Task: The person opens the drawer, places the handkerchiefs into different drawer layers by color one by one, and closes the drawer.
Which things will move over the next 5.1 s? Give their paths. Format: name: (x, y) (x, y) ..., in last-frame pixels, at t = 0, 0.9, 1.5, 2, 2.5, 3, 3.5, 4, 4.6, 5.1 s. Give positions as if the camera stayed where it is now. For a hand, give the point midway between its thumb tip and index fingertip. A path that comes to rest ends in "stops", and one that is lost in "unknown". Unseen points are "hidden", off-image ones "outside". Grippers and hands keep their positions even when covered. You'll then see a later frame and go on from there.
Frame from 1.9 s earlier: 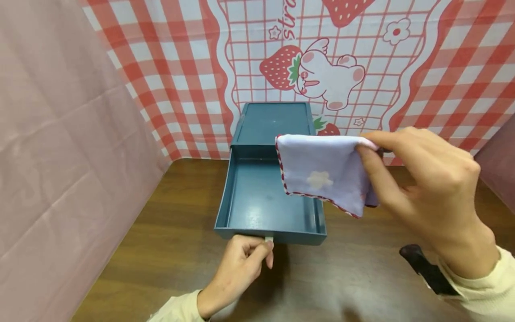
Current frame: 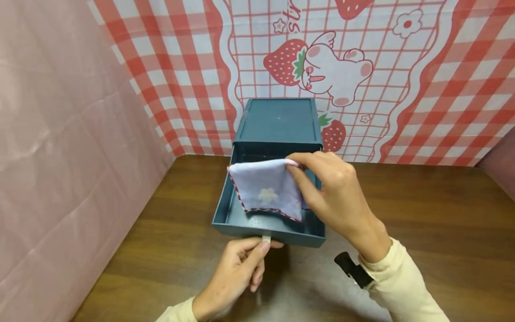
lavender handkerchief with striped trim: (266, 187) (275, 189) (276, 188) (278, 189) (273, 188) (275, 185) (285, 185) stops
teal plastic top drawer: (269, 217) (269, 220) (270, 220) (271, 221) (268, 222) (268, 222) (270, 222) (272, 221) (268, 208) (273, 192)
left hand: (280, 244) (281, 243) (282, 246) (282, 247) (280, 250) (281, 249) (282, 248) (285, 245) (278, 227) (285, 212)
right hand: (291, 166) (293, 164) (298, 162) (303, 167) (292, 199) (290, 203) (323, 212) (358, 236) (379, 262) (390, 274)

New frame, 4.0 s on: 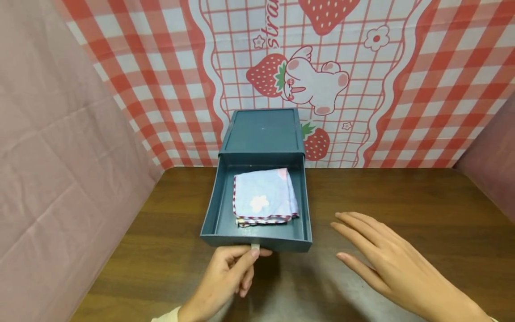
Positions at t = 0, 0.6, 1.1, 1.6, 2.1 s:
teal plastic top drawer: (257, 228) (252, 215) (257, 200) (259, 185) (262, 170)
left hand: (270, 251) (263, 234) (269, 218) (270, 200) (273, 179)
right hand: (338, 239) (363, 263) (375, 276) (379, 287) (378, 302)

